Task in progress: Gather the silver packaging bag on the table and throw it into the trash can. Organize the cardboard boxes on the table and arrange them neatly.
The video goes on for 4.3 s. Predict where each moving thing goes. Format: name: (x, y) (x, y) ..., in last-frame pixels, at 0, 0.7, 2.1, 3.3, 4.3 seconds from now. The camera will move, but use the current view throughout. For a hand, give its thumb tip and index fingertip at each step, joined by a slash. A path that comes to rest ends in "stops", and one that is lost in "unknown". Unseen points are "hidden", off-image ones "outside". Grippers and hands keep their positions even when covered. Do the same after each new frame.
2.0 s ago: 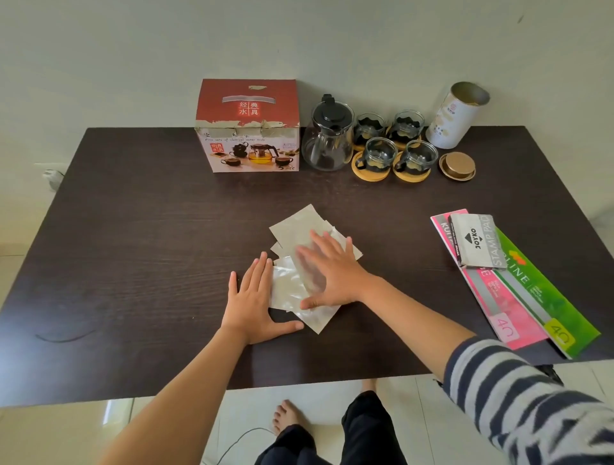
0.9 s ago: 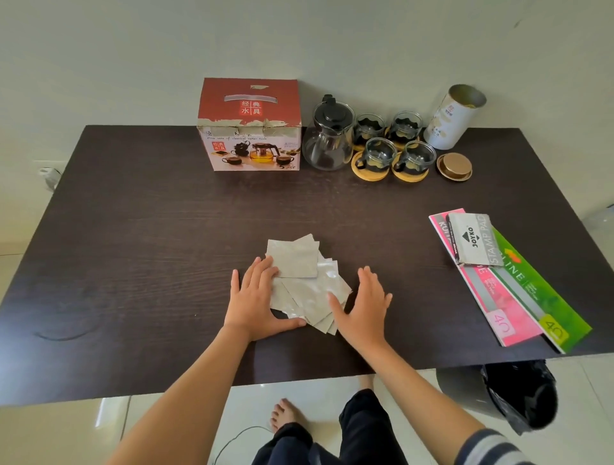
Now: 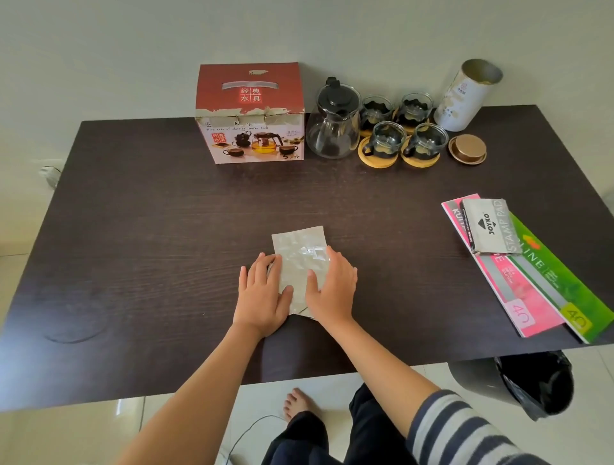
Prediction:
stack of silver packaging bags: (299, 268) (306, 269) outside hidden hidden
flat green Paperline package: (549, 274) (549, 274) (549, 274) (549, 274) (517, 262)
flat pink paper package: (502, 269) (502, 269) (502, 269) (502, 269) (487, 266)
left hand: (291, 284)/(279, 258) (294, 278)/(274, 259) outside/(600, 357) outside (518, 297)/(490, 279)
right hand: (309, 267)/(324, 251) (317, 278)/(317, 266) outside outside (552, 336)/(536, 285)

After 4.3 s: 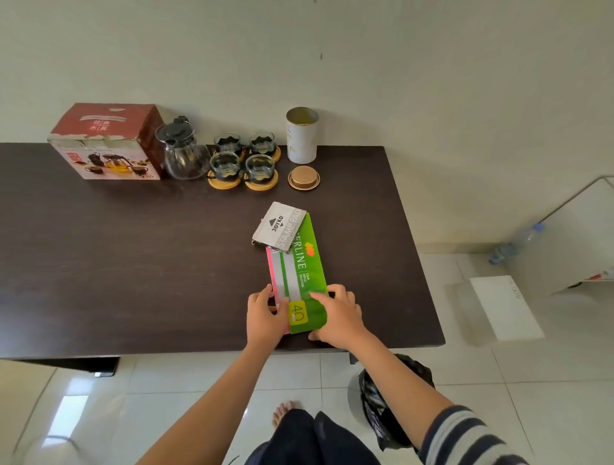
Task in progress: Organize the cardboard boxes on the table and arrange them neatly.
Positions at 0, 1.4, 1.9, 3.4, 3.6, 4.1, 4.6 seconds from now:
left hand: (285, 298)/(271, 282) (257, 234)/(238, 228) (267, 234)/(270, 241) (290, 335)/(285, 307) (288, 332)/(282, 312) (295, 338)/(280, 316) (264, 241)/(251, 242)
right hand: (306, 335)/(311, 290) (296, 235)/(300, 230) (298, 222)/(297, 225) (316, 331)/(318, 306) (317, 326)/(316, 308) (311, 328)/(315, 309) (301, 238)/(310, 237)

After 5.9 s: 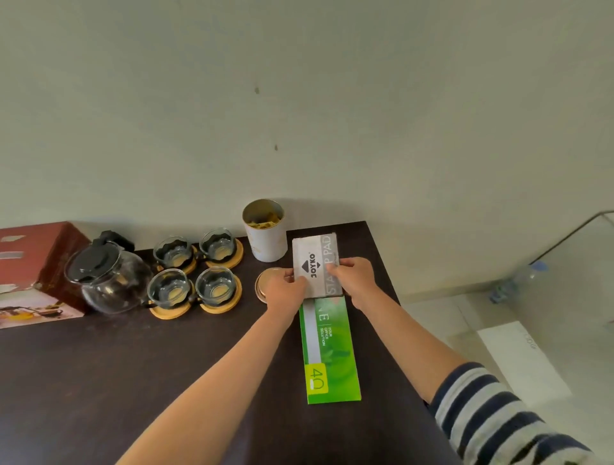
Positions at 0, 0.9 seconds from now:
grey Joyko stamp pad box: (317, 266) (322, 236)
flat green Paperline package: (327, 331) (331, 289)
left hand: (299, 279)/(302, 274) (310, 253)/(295, 239)
right hand: (326, 268)/(328, 266) (330, 241)/(332, 247)

